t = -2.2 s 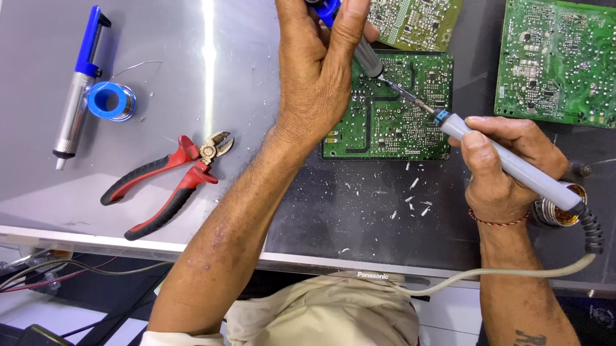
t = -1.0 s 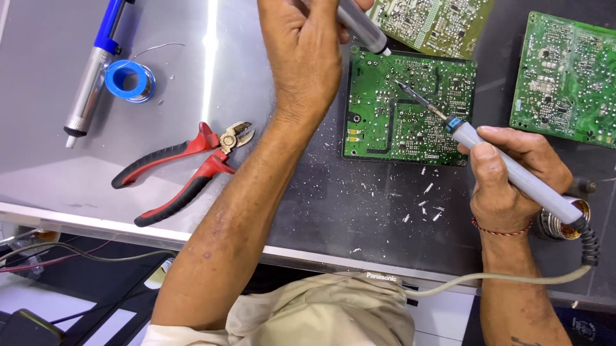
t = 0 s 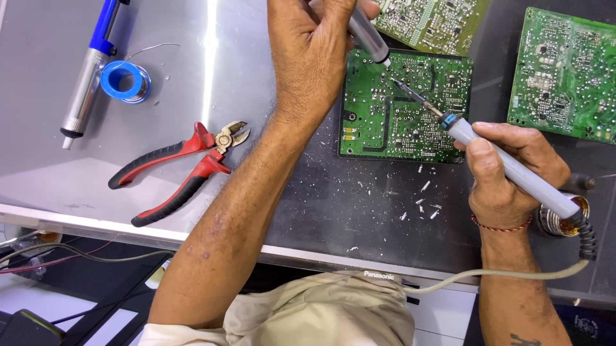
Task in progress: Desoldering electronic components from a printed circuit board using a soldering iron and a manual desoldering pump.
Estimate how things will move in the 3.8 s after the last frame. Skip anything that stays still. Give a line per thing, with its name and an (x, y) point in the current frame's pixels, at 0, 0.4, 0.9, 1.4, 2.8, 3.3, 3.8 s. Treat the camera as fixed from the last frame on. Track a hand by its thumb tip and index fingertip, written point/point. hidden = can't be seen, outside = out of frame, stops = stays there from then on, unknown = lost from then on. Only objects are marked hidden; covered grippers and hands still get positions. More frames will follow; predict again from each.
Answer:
grey soldering iron: (494, 157) (493, 156) (501, 155) (496, 156) (504, 164) stops
silver and blue desoldering pump: (355, 20) (354, 22) (354, 21) (353, 20) (356, 27) (365, 31) (362, 31)

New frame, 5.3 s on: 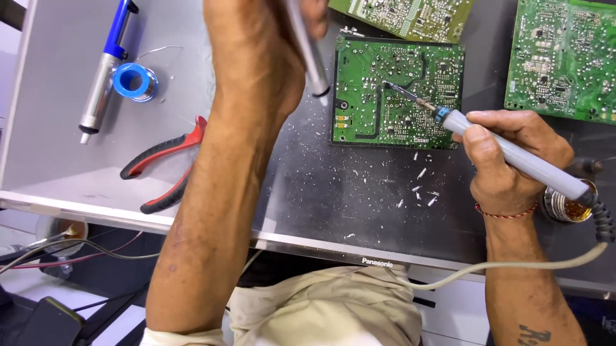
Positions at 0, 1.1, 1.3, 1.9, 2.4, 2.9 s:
grey soldering iron: (497, 148) (497, 143) (496, 142) (496, 142) (512, 141) (502, 144)
silver and blue desoldering pump: (301, 37) (358, 15) (356, 24) (365, 39) (369, 36) (344, 15)
left hand: outside outside/(371, 8) outside/(366, 7) outside/(368, 2) (369, 1)/outside outside/(327, 1)
right hand: (478, 124)/(476, 115) (478, 120)/(478, 111) (478, 124)/(479, 112) (479, 123)/(481, 112) (496, 124)/(498, 110) (485, 123)/(486, 112)

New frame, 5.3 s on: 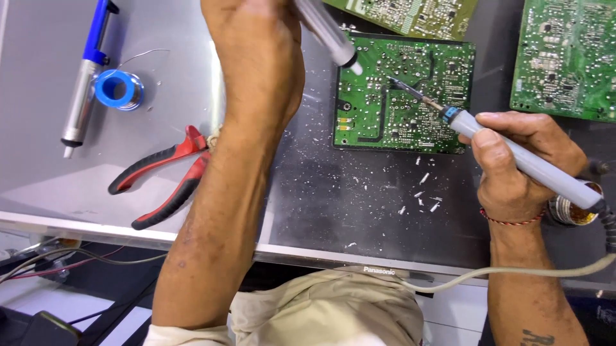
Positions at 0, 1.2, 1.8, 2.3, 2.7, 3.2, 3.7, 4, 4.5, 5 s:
silver and blue desoldering pump: hidden (371, 40) (377, 50) (375, 48) (375, 48) (378, 54) (343, 20) (348, 25) (351, 28) (353, 30)

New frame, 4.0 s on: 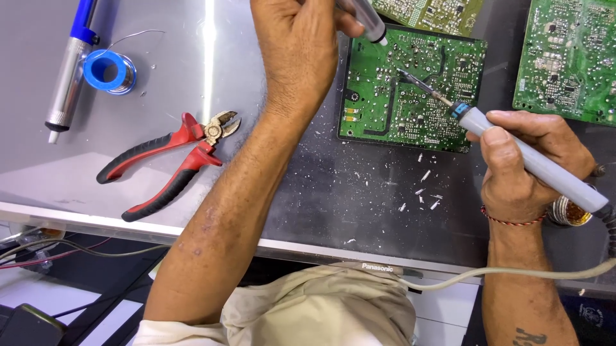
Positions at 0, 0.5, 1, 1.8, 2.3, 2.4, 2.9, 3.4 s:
left hand: outside outside/(355, 8) outside outside outside outside outside outside
right hand: (498, 129)/(498, 114) (498, 129)/(498, 116) (497, 128)/(498, 115) (492, 128)/(493, 112) (488, 128)/(492, 111) stops

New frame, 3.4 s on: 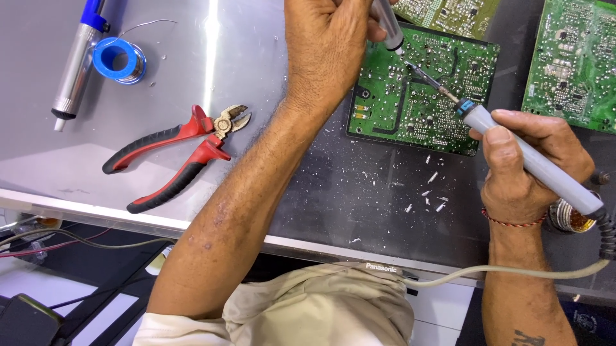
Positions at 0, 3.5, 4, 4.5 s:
silver and blue desoldering pump: (386, 17) (400, 12) (381, 10) (384, 15)
left hand: outside outside/(408, 12) outside/(384, 21) (300, 59)/(311, 69)
right hand: (498, 129)/(502, 113) (512, 129)/(514, 113) (507, 127)/(507, 113) (507, 125)/(507, 112)

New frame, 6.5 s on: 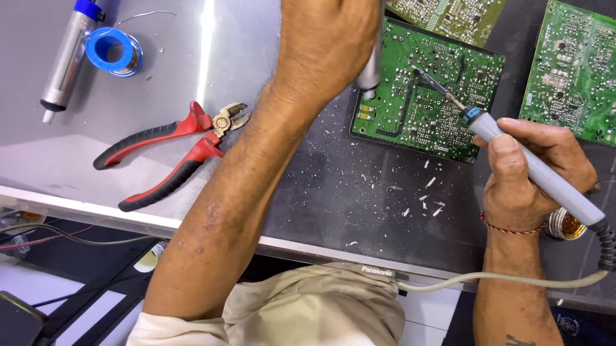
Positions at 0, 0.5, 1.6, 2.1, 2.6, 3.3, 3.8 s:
silver and blue desoldering pump: (372, 53) (319, 26) (399, 17) (407, 25) (382, 7) (392, 14) (393, 14)
left hand: (295, 78)/(301, 82) (303, 77)/(308, 79) outside/(381, 11) outside/(411, 7) outside/(384, 2) outside/(362, 19) outside/(395, 10)
right hand: (504, 136)/(506, 122) (504, 136)/(506, 122) (502, 133)/(503, 120) (505, 134)/(506, 121) (518, 137)/(517, 121) (508, 134)/(509, 121) (506, 134)/(507, 119)

